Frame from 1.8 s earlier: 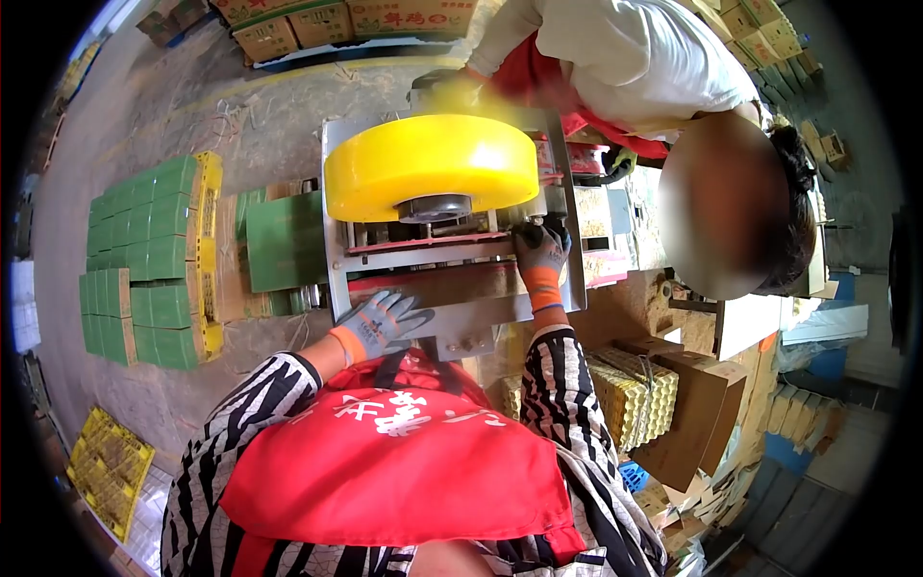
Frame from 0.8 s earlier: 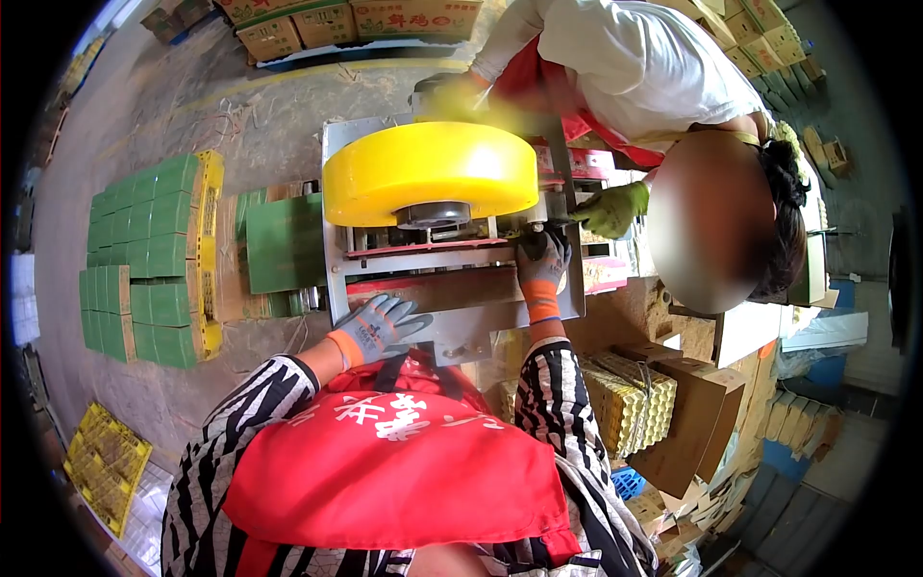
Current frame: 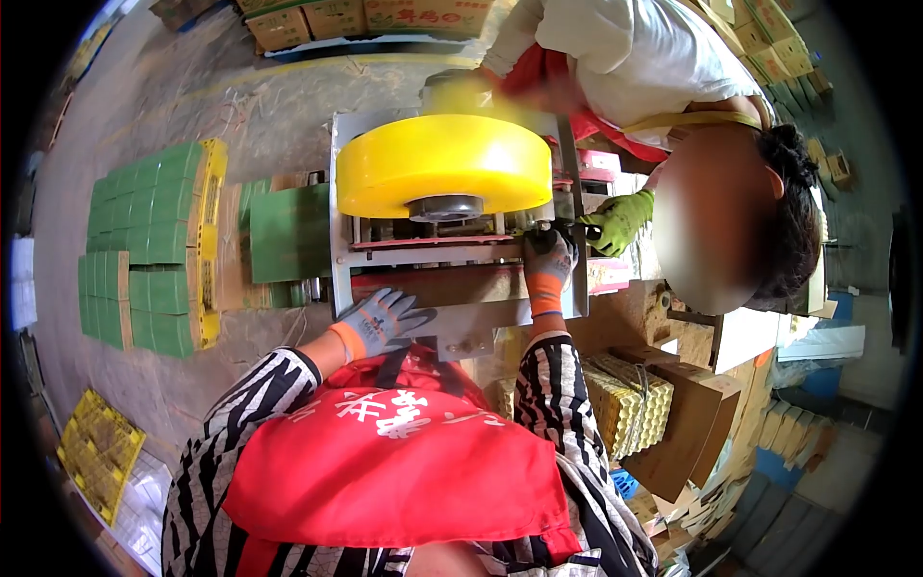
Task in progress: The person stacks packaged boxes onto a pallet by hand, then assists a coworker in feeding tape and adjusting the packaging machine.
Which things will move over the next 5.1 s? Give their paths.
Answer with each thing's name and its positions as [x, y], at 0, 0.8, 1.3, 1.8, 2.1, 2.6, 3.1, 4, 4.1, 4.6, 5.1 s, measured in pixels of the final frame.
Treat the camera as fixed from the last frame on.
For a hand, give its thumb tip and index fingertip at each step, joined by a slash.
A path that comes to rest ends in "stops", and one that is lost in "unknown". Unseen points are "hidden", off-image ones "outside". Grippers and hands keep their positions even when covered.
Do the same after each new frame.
grey work glove with orange cuff: [548, 265] [543, 263] [542, 260] [540, 278] [538, 284] [542, 293] [545, 297] [543, 269] [544, 270] [552, 281] [556, 279]
right hand: [526, 237]/[548, 230] [520, 235]/[551, 227] [522, 228]/[547, 221] [525, 235]/[550, 219] [521, 237]/[530, 224] [528, 239]/[531, 225] [540, 266]/[526, 260] [529, 237]/[535, 226] [528, 237]/[535, 225] [532, 238]/[538, 223] [533, 239]/[538, 232]

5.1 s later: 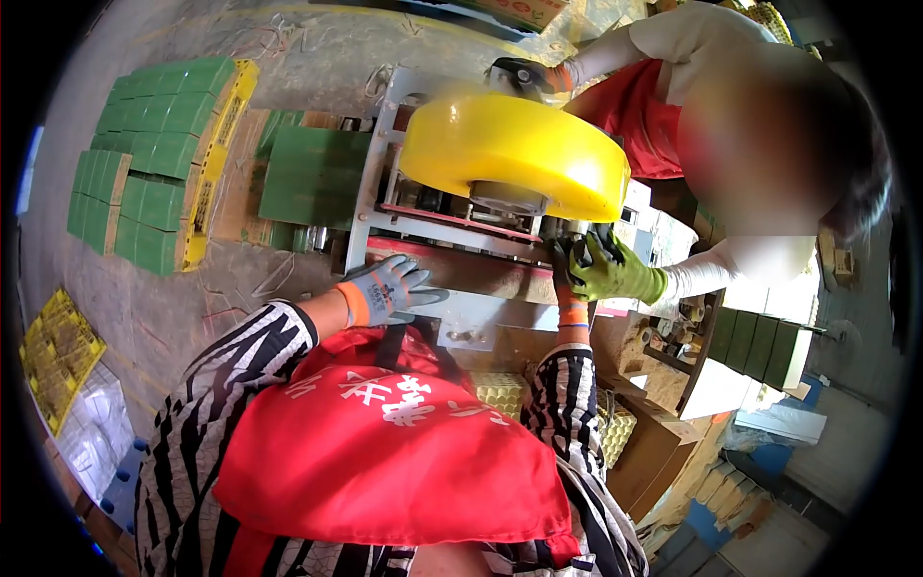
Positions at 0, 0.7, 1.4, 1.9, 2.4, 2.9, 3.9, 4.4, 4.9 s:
grey work glove with orange cuff: [568, 291] [573, 280] [571, 272] [573, 281] [572, 280] [567, 276] [560, 275] stops

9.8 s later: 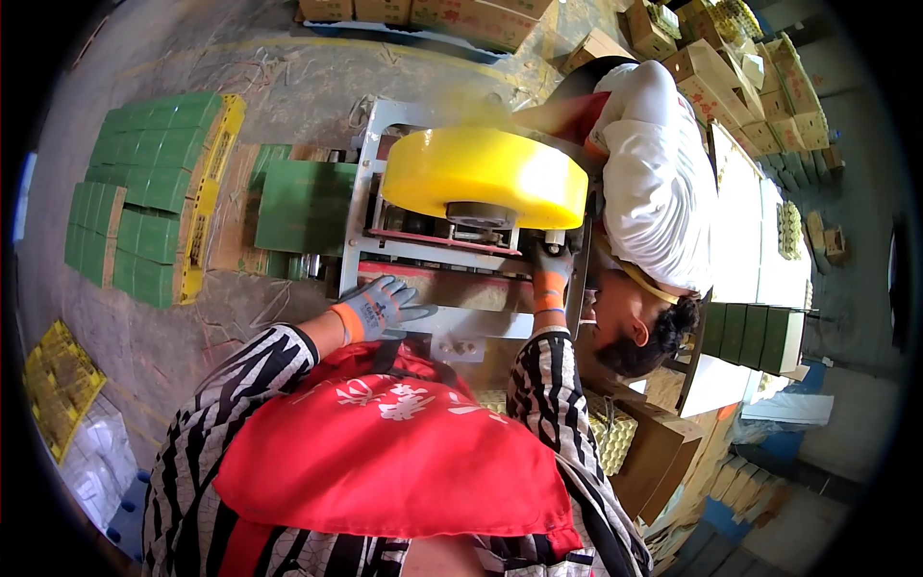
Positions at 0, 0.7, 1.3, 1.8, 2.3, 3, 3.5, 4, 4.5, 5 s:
grey work glove with orange cuff: [551, 274] [578, 329] [562, 317] [562, 326] [512, 351] [570, 312] [515, 353] [471, 350] [483, 352] [299, 258]
left hand: [400, 327]/[432, 307] [402, 326]/[435, 310] [397, 318]/[432, 306] [396, 322]/[431, 306] [468, 297]/[483, 292] [415, 278]/[426, 265] [478, 299]/[488, 301] [423, 251]/[434, 266] [461, 271]/[466, 290] [291, 218]/[304, 228]
right hand: [530, 240]/[549, 240] [573, 296]/[578, 275] [564, 282]/[567, 266] [577, 300]/[568, 283] [536, 311]/[503, 279] [559, 278]/[570, 267] [533, 317]/[500, 293] [459, 354]/[456, 331] [454, 344]/[463, 304] [478, 416]/[471, 374]

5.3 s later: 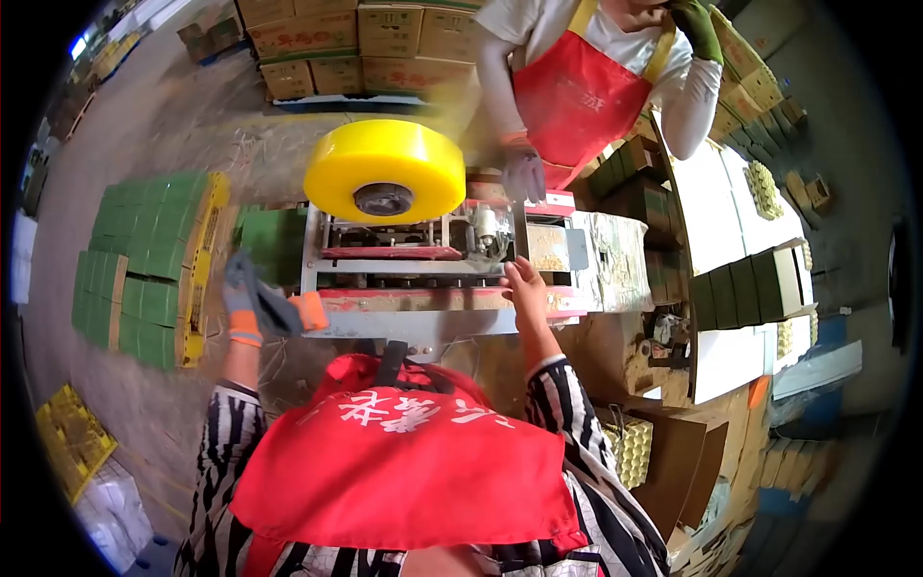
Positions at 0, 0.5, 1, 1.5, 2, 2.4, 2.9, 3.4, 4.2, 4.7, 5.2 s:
grey work glove with orange cuff: [281, 309] [328, 316] stops
loose end of clear packing tape: [490, 250] [481, 251] [475, 240] [475, 240] [499, 248] [504, 252] [508, 268] [457, 267] [438, 262] [473, 250] [458, 259]
left hand: [241, 265]/[241, 253] [309, 276]/[309, 255] [315, 275]/[312, 256] [315, 276]/[312, 256] [312, 282]/[305, 261] [314, 279]/[309, 257] stops
right hand: [507, 265]/[512, 259] [484, 260]/[476, 264] [462, 246]/[459, 256] [459, 248]/[457, 259] [506, 261]/[503, 270] [517, 273]/[512, 283] [524, 300]/[524, 301] [440, 300]/[439, 304] [439, 275]/[440, 275] [498, 254]/[503, 248] [471, 269]/[470, 263]

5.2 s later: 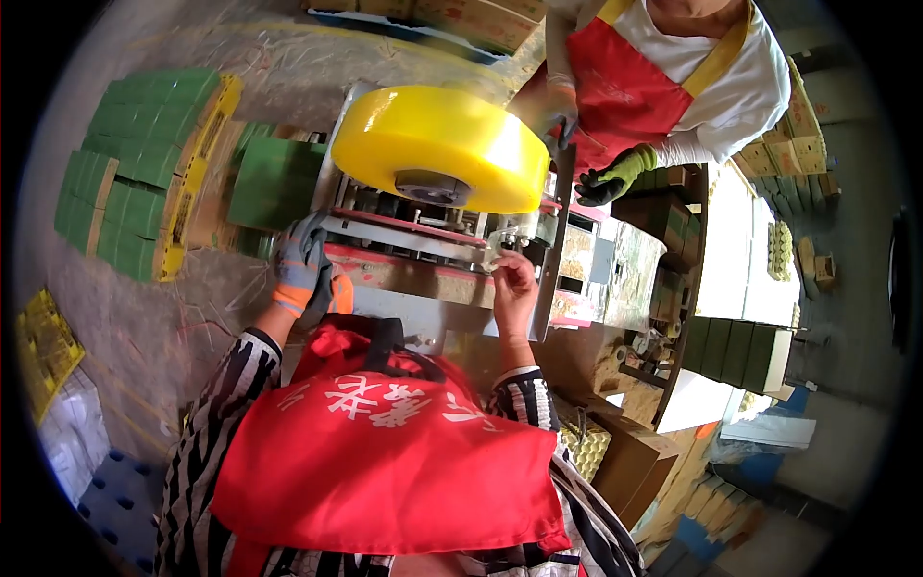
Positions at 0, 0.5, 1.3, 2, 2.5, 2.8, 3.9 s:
loose end of clear packing tape: [489, 255] [493, 259] [494, 254] [500, 249] [497, 241] [499, 243] [494, 228]
right hand: [499, 268]/[500, 263] [513, 266]/[514, 258] [530, 263]/[532, 258] [525, 252]/[528, 254] [512, 244]/[520, 252] [504, 244]/[515, 252] [498, 236]/[505, 254]

